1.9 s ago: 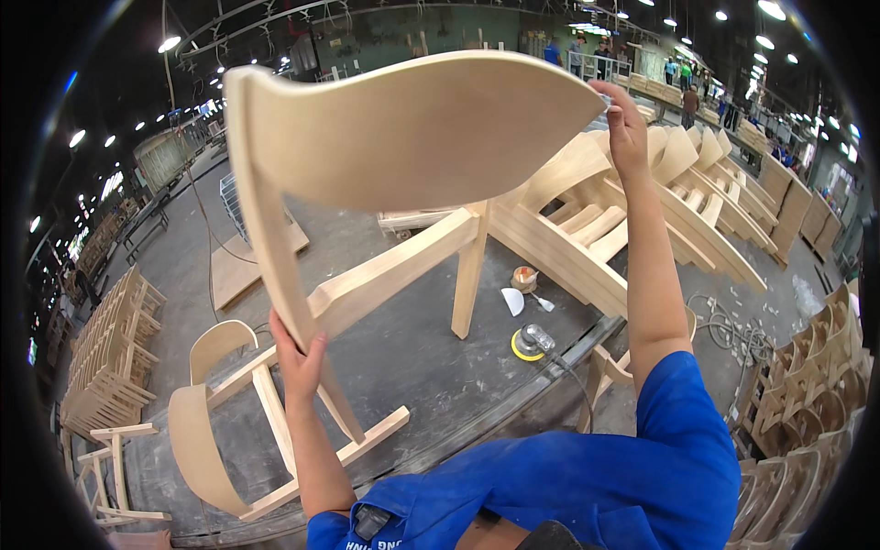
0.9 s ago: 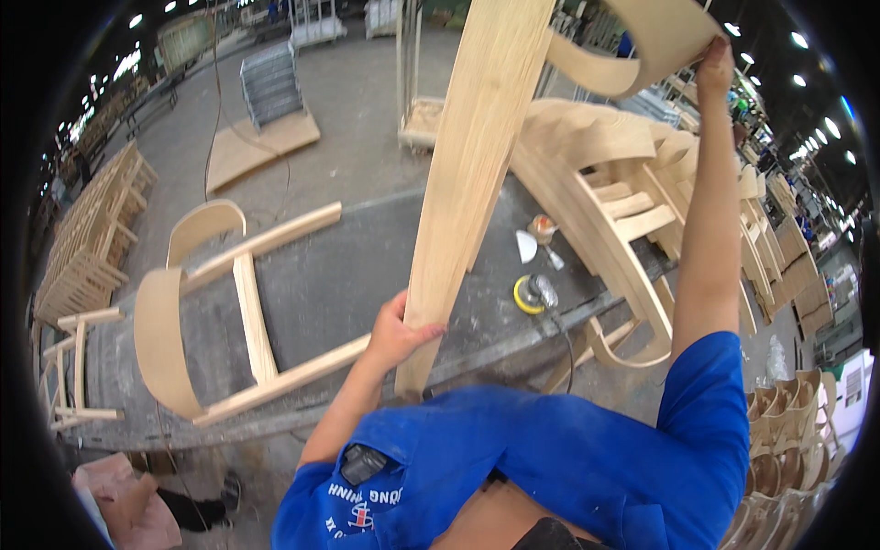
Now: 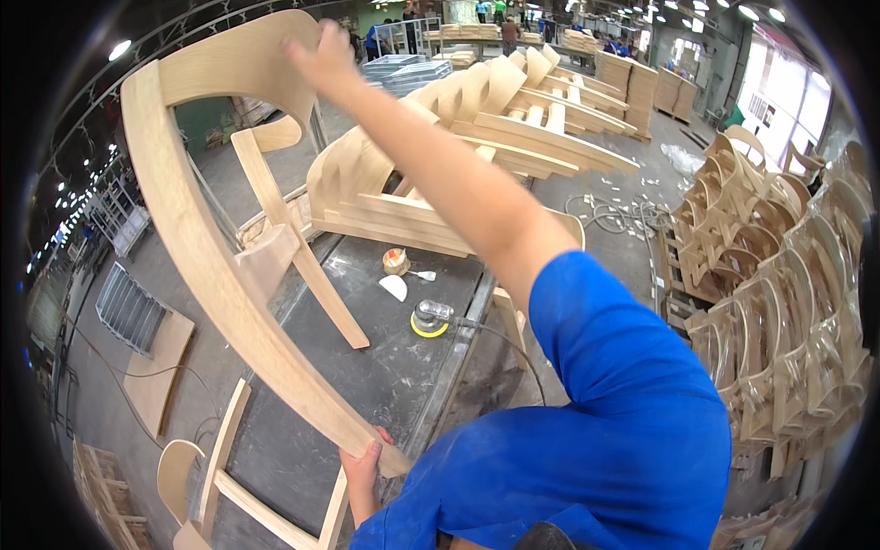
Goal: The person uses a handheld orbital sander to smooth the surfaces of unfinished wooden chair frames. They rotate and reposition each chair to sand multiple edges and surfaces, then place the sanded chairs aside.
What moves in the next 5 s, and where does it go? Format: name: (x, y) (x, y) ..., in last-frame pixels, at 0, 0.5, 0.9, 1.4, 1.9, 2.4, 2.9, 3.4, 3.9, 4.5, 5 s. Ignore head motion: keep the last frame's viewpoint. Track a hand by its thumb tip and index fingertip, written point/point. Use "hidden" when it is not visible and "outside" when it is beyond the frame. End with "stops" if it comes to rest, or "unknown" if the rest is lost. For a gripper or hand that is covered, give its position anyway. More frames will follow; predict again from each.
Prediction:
wooden chair frame with curved backrest: (261, 261) (269, 264) (274, 252) (325, 291) (343, 325) (335, 371) (268, 416) (303, 416) (331, 433) (341, 431) (343, 430)
left hand: (377, 440)/(373, 429) (414, 370)/(394, 359) (399, 397)/(383, 374) (296, 387)/(285, 375) (217, 348)/(202, 342) (190, 427)/(184, 412) (199, 520)/(187, 522) outside/(220, 534) outside outside outside
right hand: (275, 51)/(306, 38) (203, 223)/(228, 143) (252, 210)/(267, 127) (433, 241)/(435, 153) (517, 229)/(505, 185) (490, 215)/(481, 183) (342, 209)/(330, 177) (362, 220)/(350, 210) (395, 241)/(379, 231) (405, 247)/(388, 234) (409, 248)/(392, 235)

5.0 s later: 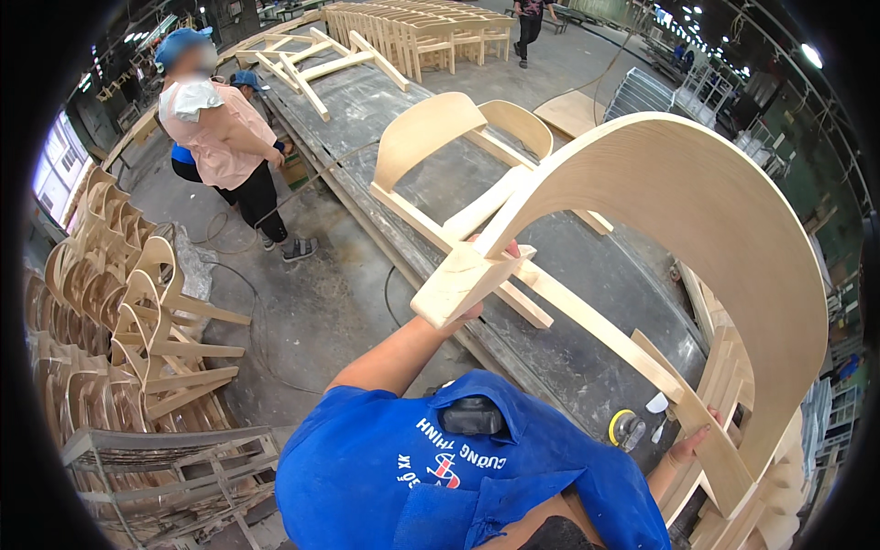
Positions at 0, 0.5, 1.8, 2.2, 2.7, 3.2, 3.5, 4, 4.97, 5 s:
wooden chair frame with curved backrest: (605, 330) (602, 329) (603, 333) (601, 333) (602, 331) (603, 330) (602, 328) (611, 327) (649, 298) (648, 296)
left hand: (459, 306)/(515, 246) (463, 308)/(515, 247) (457, 311)/(511, 254) (461, 309)/(510, 255) (504, 279)/(512, 266) (511, 275)/(519, 262) (476, 297)/(522, 243) (479, 278)/(528, 232) (610, 190)/(619, 152) (603, 188)/(614, 153)
right hand: (705, 426)/(717, 411) (705, 427)/(716, 413) (703, 430)/(715, 416) (702, 432)/(714, 418) (703, 433)/(715, 419) (707, 430)/(719, 416) (710, 426)/(720, 412) (716, 419)/(725, 405) (739, 405)/(743, 396) (740, 403)/(743, 394)

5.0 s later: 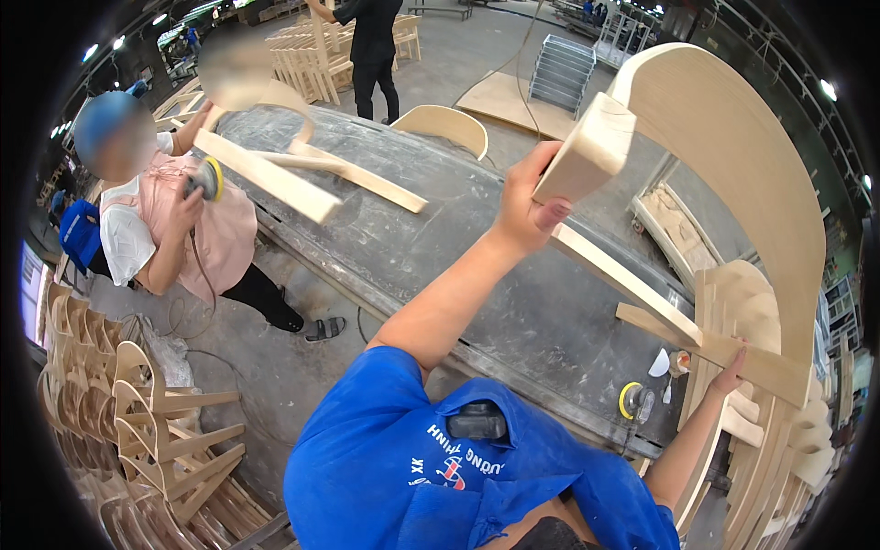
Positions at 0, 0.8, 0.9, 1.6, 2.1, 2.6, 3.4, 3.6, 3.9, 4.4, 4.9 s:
wooden chair frame with curved backrest: (630, 283) (607, 264) (611, 259) (606, 220) (617, 169) (558, 164) (545, 150) (556, 123) (563, 123) (577, 125) (581, 109)
orbital sander with yellow pad: (635, 401) (635, 401) (635, 401) (635, 401) (635, 401) (635, 401) (637, 346) (599, 326) (622, 255) (629, 249) (649, 227)
left hand: (573, 212)/(571, 154) (507, 172)/(522, 147) (506, 154)/(519, 138) (739, 242)/(719, 170) (651, 85)/(625, 60) (590, 4)/(580, 15) outside outside/(568, 14) (566, 4)/(576, 23) (587, 16)/(597, 29) (556, 3)/(597, 27)
right hand: (742, 350)/(743, 339) (732, 315)/(736, 300) (729, 301)/(732, 289) (648, 244)/(729, 204) (557, 354)/(564, 316) (565, 358)/(570, 340) (628, 367)/(651, 343) (594, 359)/(602, 328) (598, 290)/(612, 248) (602, 281)/(613, 230) (612, 259)/(629, 203)

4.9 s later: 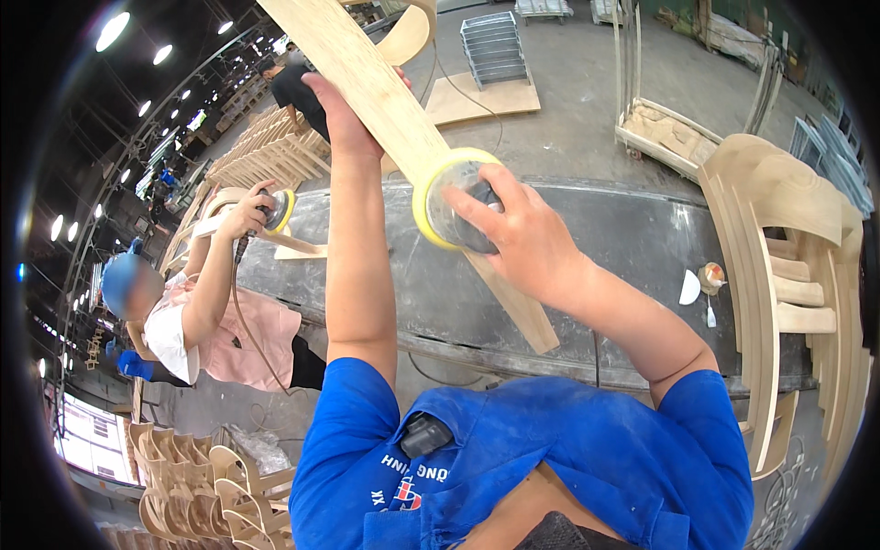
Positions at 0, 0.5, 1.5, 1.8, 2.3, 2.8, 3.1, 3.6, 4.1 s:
wooden chair frame with curved backrest: (399, 124) (431, 173) (482, 216) (416, 138) (441, 140) (442, 130) (452, 120) (423, 136) (363, 165)
orbital sander with yellow pad: (461, 201) (353, 82) (367, 148) (462, 200) (561, 290) (537, 261) (575, 323) (644, 338) (650, 326)
left hand: (306, 77)/(368, 47) (324, 88)/(372, 48) (320, 63)/(358, 41) (297, 54)/(333, 30) (299, 40)/(334, 20) (329, 35)/(366, 21) (356, 29)/(390, 17) (326, 56)/(375, 44) (267, 113)/(331, 85)
right hand: (484, 237)/(444, 187) (402, 102)/(355, 41) (412, 156)/(372, 101) (499, 224)/(482, 173) (574, 309)/(579, 269) (558, 288)/(560, 242) (589, 345)/(593, 314) (649, 343)/(654, 310) (654, 334)/(660, 304)

